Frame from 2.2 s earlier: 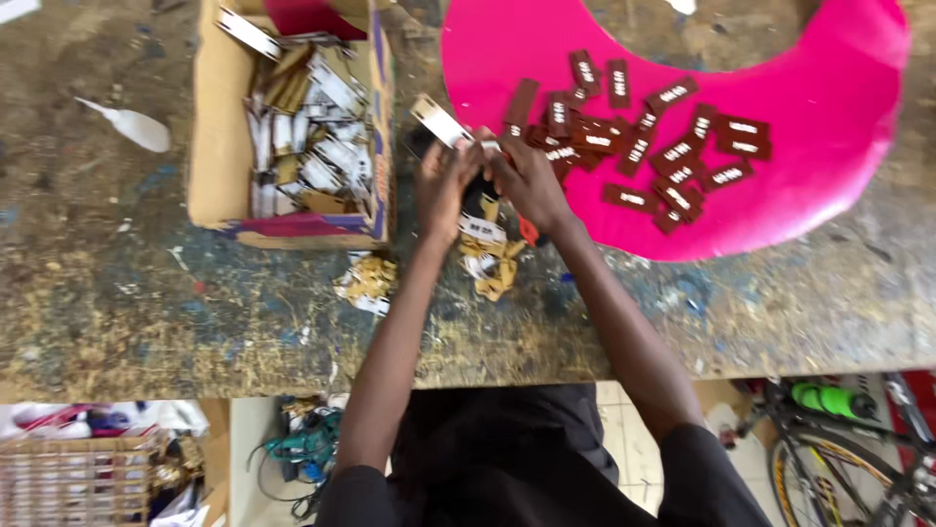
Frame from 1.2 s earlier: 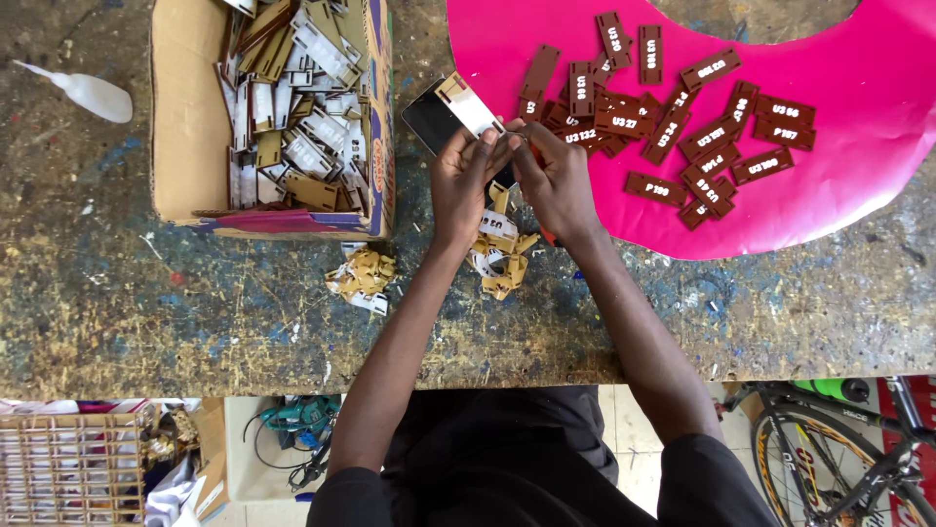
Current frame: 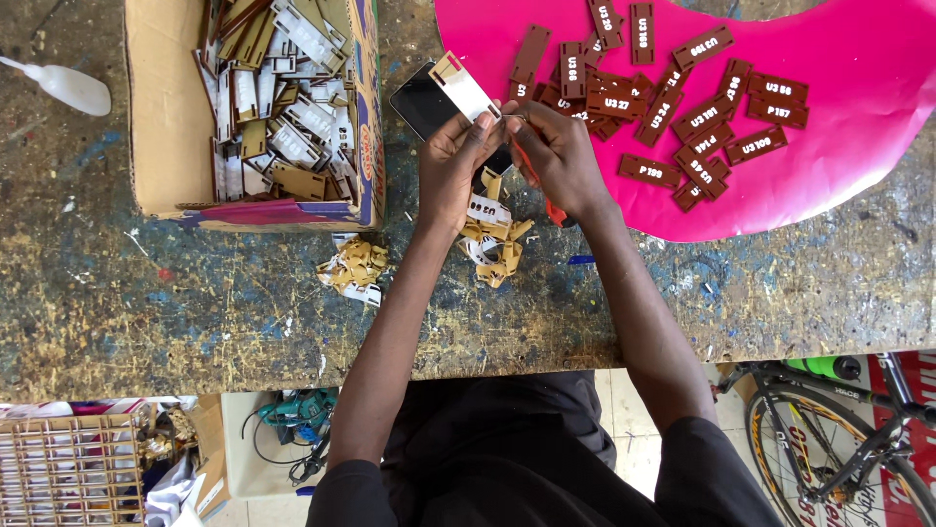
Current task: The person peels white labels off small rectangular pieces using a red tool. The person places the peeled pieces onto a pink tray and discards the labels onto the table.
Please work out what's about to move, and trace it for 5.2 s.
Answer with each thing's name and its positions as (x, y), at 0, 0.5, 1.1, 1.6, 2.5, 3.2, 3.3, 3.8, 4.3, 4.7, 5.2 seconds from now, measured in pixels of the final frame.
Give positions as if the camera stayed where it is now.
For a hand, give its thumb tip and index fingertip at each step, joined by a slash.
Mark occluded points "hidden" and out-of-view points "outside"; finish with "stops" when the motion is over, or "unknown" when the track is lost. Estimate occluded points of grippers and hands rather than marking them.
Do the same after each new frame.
brown rectangular tag marked P 101: (465, 89) (467, 96) (467, 106) (477, 113) (477, 117) (483, 121) (483, 122) (510, 120) (498, 109) (497, 110) (435, 94)
red utility knife: (535, 176) (536, 179) (535, 148) (538, 145) (542, 174) (540, 189) (539, 192) (542, 187) (540, 186) (544, 191) (550, 228)
white peel-off label: (465, 89) (467, 96) (467, 106) (477, 113) (475, 116) (485, 122) (485, 122) (506, 124) (492, 117) (505, 135) (484, 217)
left hand: (490, 121)/(500, 105) (495, 125)/(499, 95) (484, 124)/(473, 87) (482, 122)/(478, 76) (492, 125)/(487, 102) (440, 104)/(497, 99) (439, 106)/(493, 94) (473, 116)/(517, 108) (458, 106)/(490, 88) (474, 115)/(501, 97) (390, 94)/(439, 60)
right hand: (509, 117)/(504, 141) (505, 120)/(500, 131) (502, 130)/(526, 159) (504, 129)/(511, 138) (499, 135)/(503, 145) (507, 132)/(519, 154) (508, 134)/(517, 155) (517, 126)/(523, 146) (511, 129)/(521, 155) (521, 141)/(532, 160) (508, 243)/(526, 236)

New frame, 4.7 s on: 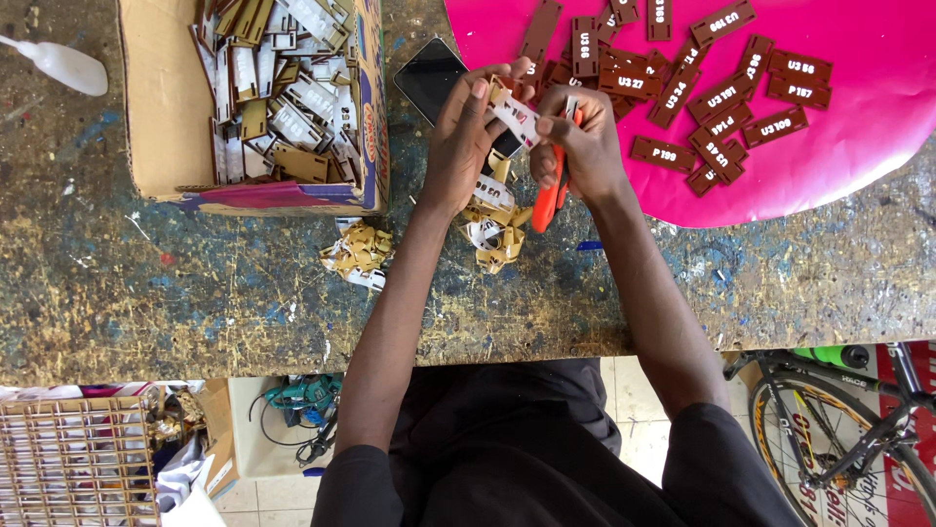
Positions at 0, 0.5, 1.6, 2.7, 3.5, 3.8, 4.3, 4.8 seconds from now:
brown rectangular tag marked P 101: (506, 88) (442, 71) (474, 84) (511, 82) stops
red utility knife: (554, 173) (560, 212) (537, 174) (534, 171) stops
white peel-off label: (515, 114) (493, 200) (506, 201) stops
left hand: (483, 93)/(510, 73) (395, 71)/(445, 34) (425, 87)/(478, 51) (471, 95)/(509, 56) (473, 99)/(506, 64) (477, 98)/(507, 64) (471, 98)/(506, 63) (484, 102)/(511, 65)
right hand: (531, 121)/(542, 140) (517, 227)/(535, 220) (510, 114)/(502, 127) (522, 90)/(510, 122) stops

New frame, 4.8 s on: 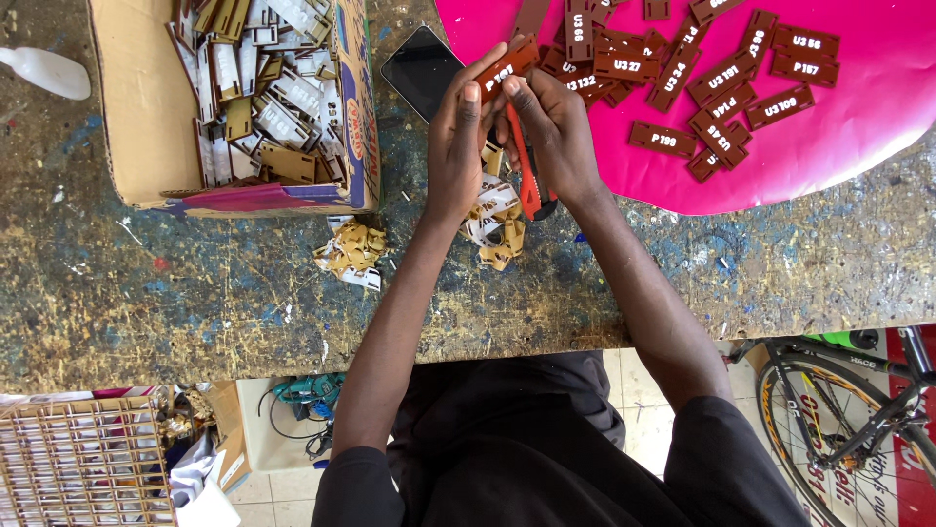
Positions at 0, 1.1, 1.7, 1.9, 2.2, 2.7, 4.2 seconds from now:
brown rectangular tag marked P 101: (503, 72) (469, 58) (466, 59) (468, 60) (492, 62) (505, 69) (508, 70)
left hand: (472, 94)/(500, 54) (429, 83)/(454, 35) (422, 82)/(450, 33) (424, 83)/(453, 34) (448, 88)/(477, 39) (460, 96)/(493, 49) (463, 99)/(496, 52)
right hand: (508, 84)/(496, 112) (480, 114)/(478, 108) (490, 121)/(492, 127) (481, 125)/(493, 121) (509, 93)/(497, 110) (499, 91)/(508, 107) (499, 92)/(505, 105)

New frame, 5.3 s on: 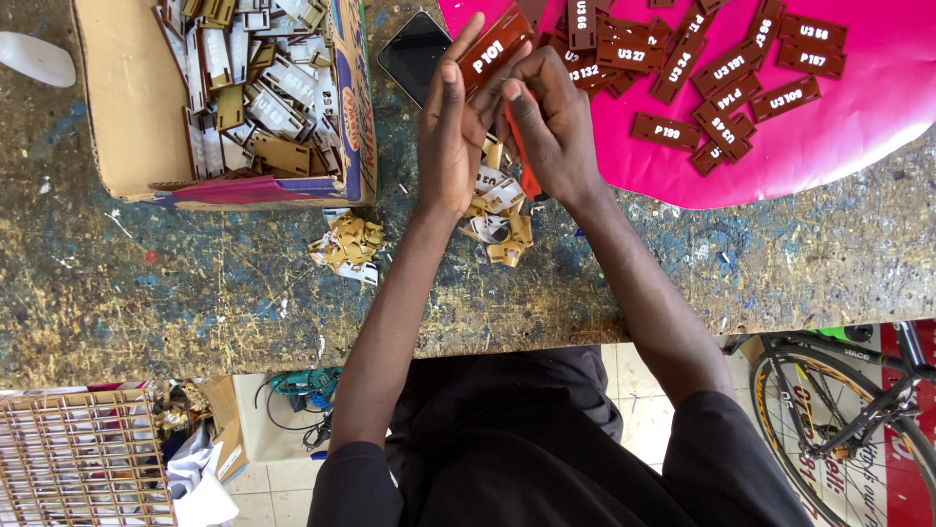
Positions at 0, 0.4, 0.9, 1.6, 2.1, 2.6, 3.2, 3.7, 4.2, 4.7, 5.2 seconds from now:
brown rectangular tag marked P 101: (493, 50) (500, 70) (480, 65) (475, 87) (477, 78) (440, 49) (451, 47) stops
red utility knife: (521, 146) (554, 130) (518, 131) (555, 130) (548, 134) (540, 133) (538, 107) (538, 107) (537, 106) (543, 103) (544, 127)
tan backing paper: hidden hidden (480, 65) (475, 87) (477, 78) (440, 49) (451, 47) stops
left hand: (448, 78)/(478, 22) (466, 77)/(490, 50) (475, 84)/(486, 30) (492, 92)/(491, 66) (491, 89)/(503, 77) (465, 78)/(465, 53) (477, 79)/(484, 66) (478, 80)/(486, 75) stops
right hand: (507, 82)/(509, 98) (531, 56)/(528, 48) (478, 118)/(482, 107) (518, 66)/(521, 66) (516, 70)/(520, 84) (513, 75)/(509, 104) (504, 83)/(508, 101) (503, 83)/(509, 104) (502, 84)/(503, 100) (504, 84)/(513, 112) (505, 81)/(511, 113)

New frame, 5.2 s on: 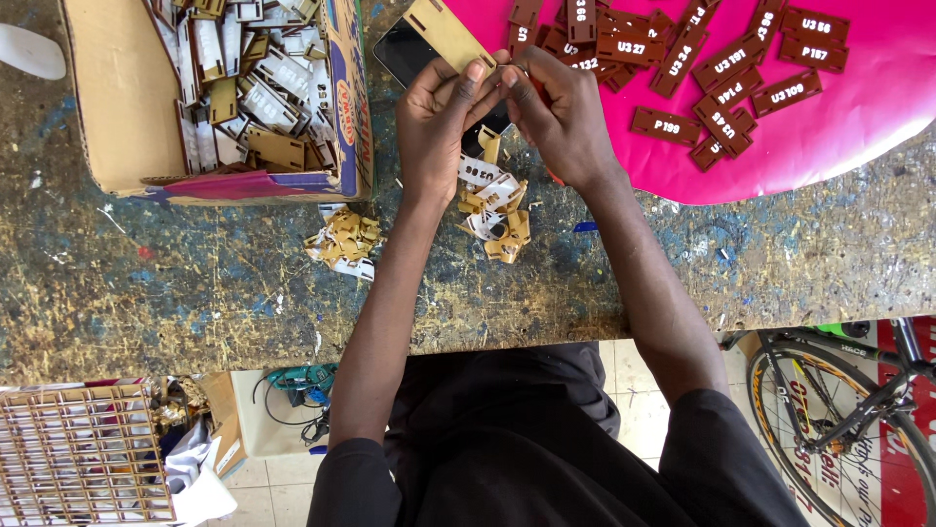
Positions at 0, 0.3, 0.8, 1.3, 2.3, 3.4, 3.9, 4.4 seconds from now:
brown rectangular tag marked P 101: (450, 40) (454, 39) (465, 57) (464, 59) (472, 66) (485, 74) (475, 97) (397, 80)
red utility knife: (543, 120) (544, 121) (542, 111) (541, 100) (539, 100) (544, 145) (533, 161) (560, 152)
tan backing paper: (450, 40) (454, 40) (465, 57) (464, 59) (472, 66) (490, 77) (481, 105) (534, 116)
left hand: (479, 73)/(485, 66) (486, 78)/(487, 62) (497, 83)/(486, 47) (463, 68)/(450, 57) (476, 74)/(463, 67) (456, 76)/(483, 11) (447, 75)/(491, 58) (354, 62)/(419, 51)
right hand: (503, 72)/(509, 106) (505, 69)/(509, 98) (507, 65)/(522, 91) (503, 76)/(532, 104) (512, 86)/(512, 91) (515, 93)/(526, 116) (497, 139)/(512, 156) (544, 132)/(563, 141)

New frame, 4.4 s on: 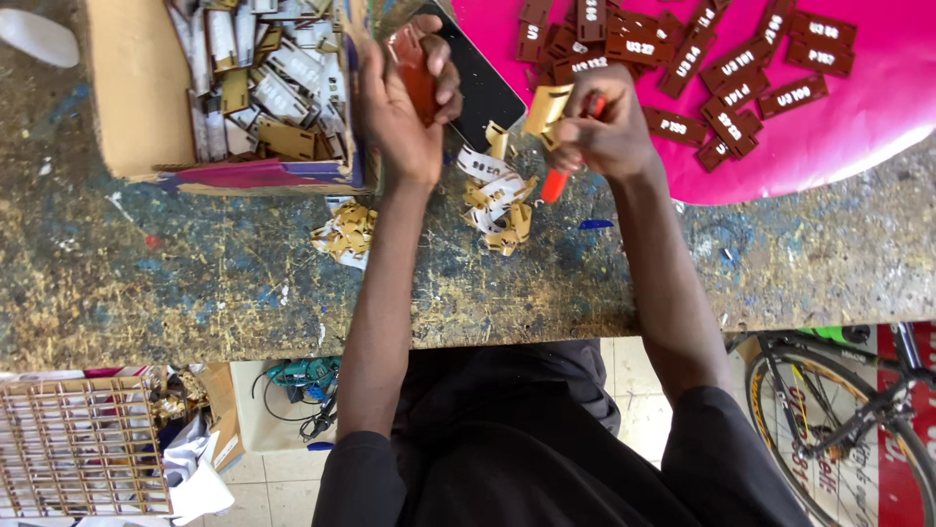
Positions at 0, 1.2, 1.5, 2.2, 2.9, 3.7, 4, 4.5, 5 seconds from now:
brown rectangular tag marked P 101: (414, 73) (482, 63) (489, 62) (492, 69) (503, 107) (603, 11) (585, 9) stops
red utility knife: (572, 149) (549, 160) (559, 153) (564, 133) (567, 143) (623, 106) (620, 95) (596, 105) (594, 106)
tan backing paper: (547, 113) (463, 206) (464, 217) stops
left hand: (372, 54)/(436, 46) (453, 55)/(475, 2) (477, 70)/(488, 11) (478, 68)/(497, 14) (486, 74)/(500, 66) (445, 86)/(474, 120) (233, 7)/(280, 44) (319, 107)/(324, 82) (316, 132)/(339, 80)
right hand: (557, 129)/(575, 139) (496, 173)/(511, 166) (506, 128)/(524, 136) (518, 69)/(533, 71) (525, 81)/(528, 100) (629, 24)/(643, 31) (612, 19)/(618, 33) (575, 28)/(581, 44) (569, 29)/(579, 49)

